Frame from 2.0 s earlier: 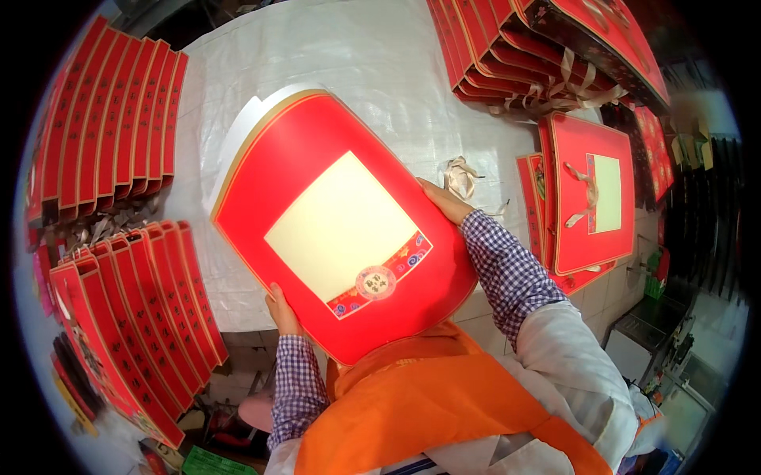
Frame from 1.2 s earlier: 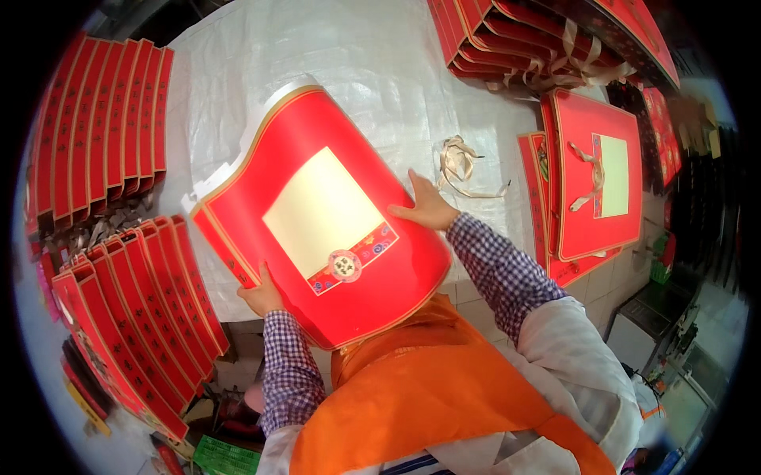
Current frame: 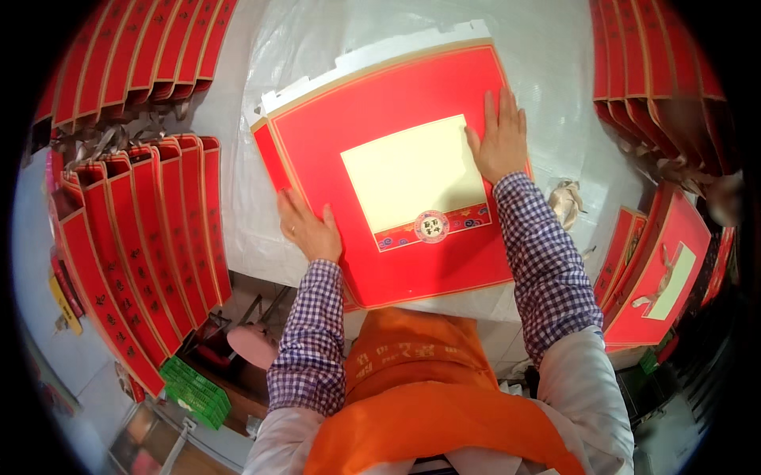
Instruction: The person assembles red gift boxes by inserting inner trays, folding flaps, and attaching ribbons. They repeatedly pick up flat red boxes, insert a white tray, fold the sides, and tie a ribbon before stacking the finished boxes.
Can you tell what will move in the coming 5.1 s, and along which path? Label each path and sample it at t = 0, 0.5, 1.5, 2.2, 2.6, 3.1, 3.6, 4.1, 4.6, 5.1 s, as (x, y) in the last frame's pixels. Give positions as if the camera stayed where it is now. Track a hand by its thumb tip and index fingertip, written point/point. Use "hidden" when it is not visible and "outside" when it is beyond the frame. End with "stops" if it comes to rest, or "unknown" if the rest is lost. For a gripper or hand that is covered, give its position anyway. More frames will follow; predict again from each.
red gift box with cream panel: (398, 176) (397, 175) (403, 164) (402, 244) (339, 437) (329, 454) (276, 470) (246, 471) (246, 473) (258, 459)
left hand: (325, 203)/(288, 192) (312, 129)/(285, 107) (305, 164)/(270, 158) (203, 269)/(193, 220) (158, 353)/(128, 270) (120, 399)/(83, 309) (133, 387)/(93, 324) (120, 396)/(119, 345) (130, 423)/(139, 380) (128, 415)/(141, 360)
right hand: (469, 126)/(490, 92) (468, 103)/(490, 71) (528, 126)/(536, 119) (670, 304)/(664, 246) (658, 441)/(682, 377) unknown

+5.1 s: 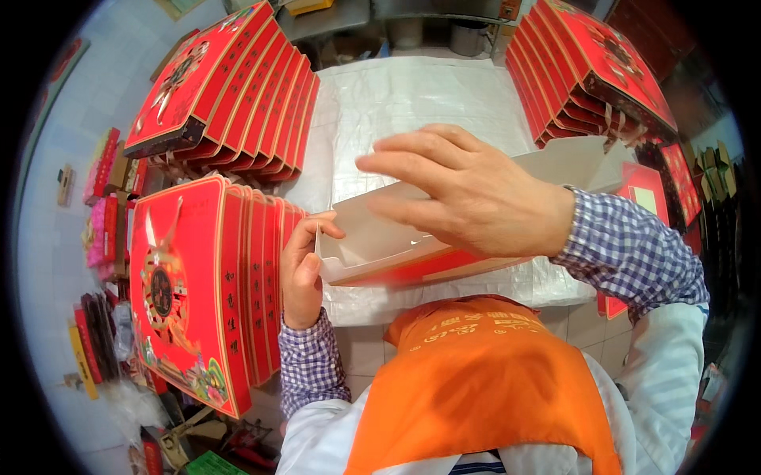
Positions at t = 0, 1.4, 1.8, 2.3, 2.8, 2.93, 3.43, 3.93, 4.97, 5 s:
red gift box with cream panel: (446, 243) (480, 217) (480, 210) (495, 211) (516, 213) (509, 207) (523, 213) (531, 209) (523, 214) (524, 215)
left hand: (312, 254)/(336, 232) (313, 248)/(333, 224) (358, 254)/(354, 209) (380, 259)/(374, 220) (397, 259)/(389, 222) (391, 259)/(385, 220) (390, 274)/(380, 238) (383, 267)/(376, 232) (390, 274)/(384, 239) (391, 273)/(384, 238)
right hand: (422, 227)/(398, 201) (398, 252)/(411, 245) (403, 240)/(416, 234) (400, 231)/(394, 218) (616, 154)/(624, 137) (604, 158)/(593, 140) (618, 171)/(603, 168) (630, 189)/(618, 190) (615, 189)/(617, 171) (616, 189)/(617, 172)

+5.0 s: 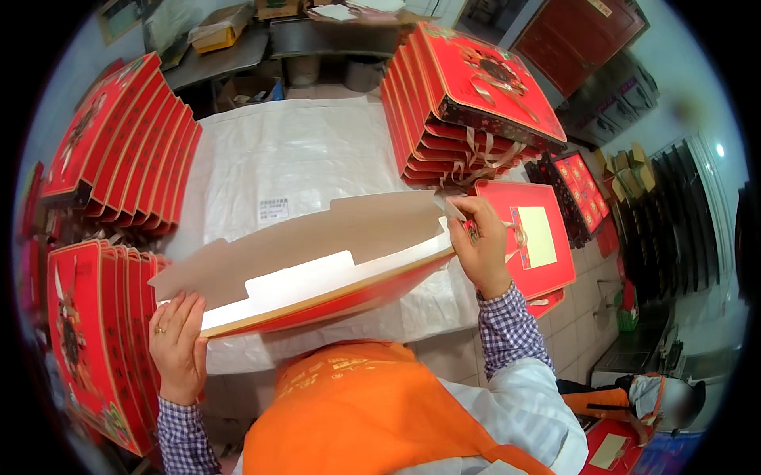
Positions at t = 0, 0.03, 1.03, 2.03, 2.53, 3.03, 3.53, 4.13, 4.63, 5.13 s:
red gift box with cream panel: (315, 271) (315, 271) (302, 276) (301, 279) (303, 279) (306, 278) (292, 294) (314, 310) (320, 322) (333, 344)
left hand: (202, 333)/(197, 301) (203, 332)/(197, 301) (212, 331)/(223, 302) (220, 334)/(230, 305) (220, 333)/(228, 307) (204, 321)/(205, 301) (185, 312)/(158, 280) (196, 335)/(197, 313) (232, 338)/(220, 304) (253, 356)/(242, 314)
right hand: (451, 222)/(451, 202) (452, 223)/(451, 204) (441, 235)/(433, 223) (417, 271)/(405, 247) (425, 256)/(410, 244) (439, 211)/(441, 158) (443, 231)/(429, 220) (441, 275)/(425, 260) (424, 311)/(404, 280) (411, 321)/(386, 290)

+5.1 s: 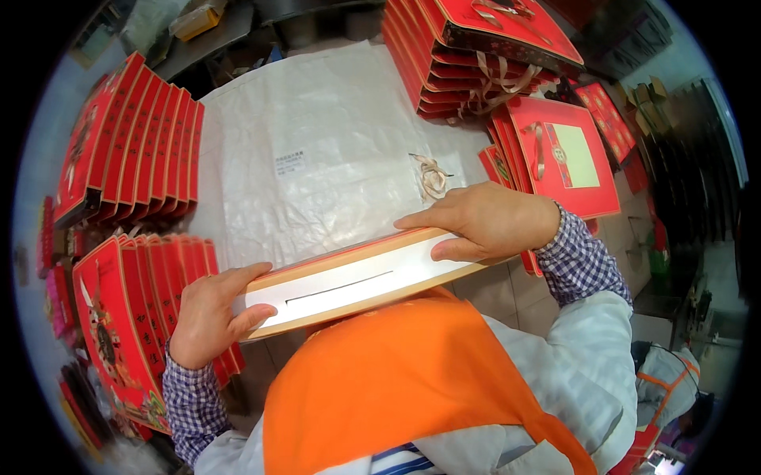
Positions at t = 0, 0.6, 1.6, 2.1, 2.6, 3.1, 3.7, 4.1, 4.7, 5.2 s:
red gift box with cream panel: (357, 285) (357, 290) (365, 294) (324, 275) (291, 231) (262, 257) (282, 259) (286, 219) (301, 141) (273, 168)
left hand: (275, 310)/(261, 268) (265, 300)/(262, 273) (272, 312)/(262, 279) (231, 308)/(205, 260) (201, 289)/(188, 265) (218, 305)/(204, 263) (177, 306)/(163, 254) (244, 283)/(248, 273) (198, 244)/(178, 232) (136, 215)/(124, 189)
right hand: (440, 252)/(410, 221) (439, 256)/(413, 223) (439, 264)/(416, 228) (452, 279)/(407, 226) (441, 220)/(404, 162) (387, 269)/(337, 219) (403, 265)/(357, 197) (436, 203)/(385, 132) (439, 144)/(438, 124) (382, 199)/(367, 193)

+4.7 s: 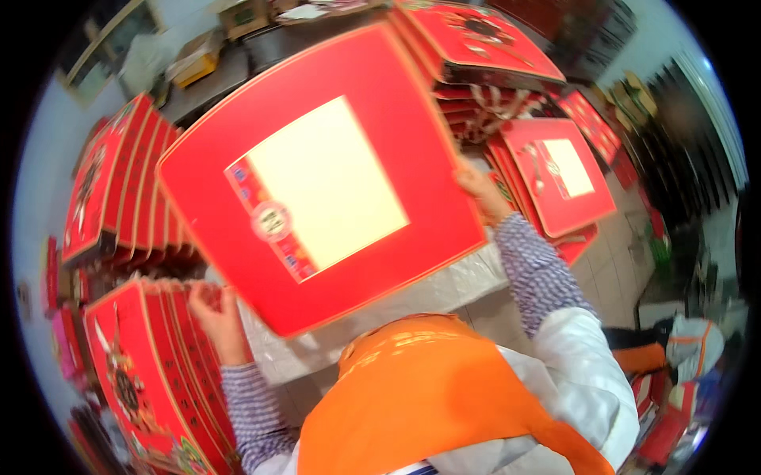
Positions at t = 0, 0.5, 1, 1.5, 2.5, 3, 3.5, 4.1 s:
red gift box with cream panel: (321, 184) (300, 211) (331, 237) (342, 221) (355, 215) (357, 210) (367, 199) (369, 209)
beige satin ribbon: hidden (460, 224) (457, 226) (452, 233) (362, 125) (360, 119) (374, 116) (391, 113)
left hand: (226, 290)/(203, 279) (167, 259)/(150, 232) (261, 250)/(242, 218) (273, 211)/(279, 177) (303, 172)/(289, 155) (309, 173)/(291, 153) (313, 152)/(313, 145) (317, 150)/(319, 157)
right hand: (451, 176)/(445, 158) (400, 233)/(383, 230) (460, 233)/(463, 232) (474, 221)/(478, 224) (322, 160)/(323, 158) (320, 155)/(323, 159) (326, 150)/(330, 161) (345, 143)/(331, 135)

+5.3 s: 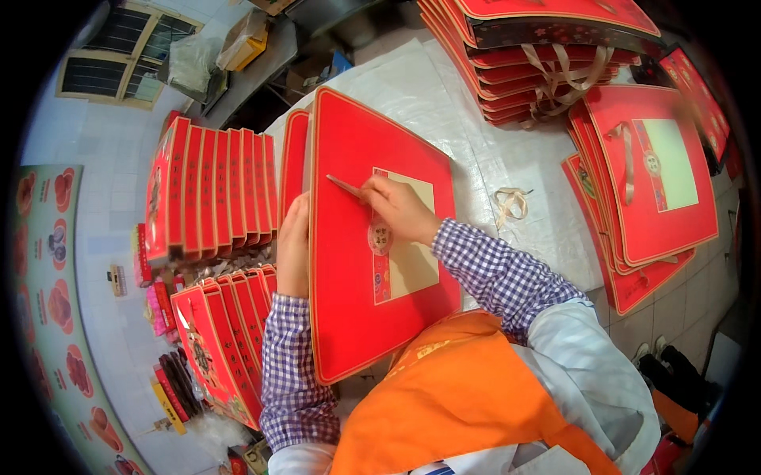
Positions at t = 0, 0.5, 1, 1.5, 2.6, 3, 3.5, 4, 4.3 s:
red gift box with cream panel: (375, 237) (375, 237) (369, 249) (370, 254) (374, 247) (367, 259) (347, 272) (342, 273) (345, 266)
beige satin ribbon: (350, 189) (418, 205) (453, 178) (477, 195) (433, 195) (378, 229) (339, 236) (345, 230) (352, 225)
left hand: (308, 201)/(319, 193) (314, 296)/(320, 295) (306, 308)/(312, 300) (305, 307)/(313, 307) (298, 298)/(302, 308) (303, 308)/(311, 311) (322, 328)/(320, 309) (335, 333)/(331, 313) (339, 333)/(336, 314)
right hand: (368, 192)/(370, 196) (512, 243)/(511, 254) (599, 205)/(592, 199) (688, 212)/(656, 227) (552, 161)/(539, 159) (463, 201)/(455, 186) (355, 314)/(360, 307) stops

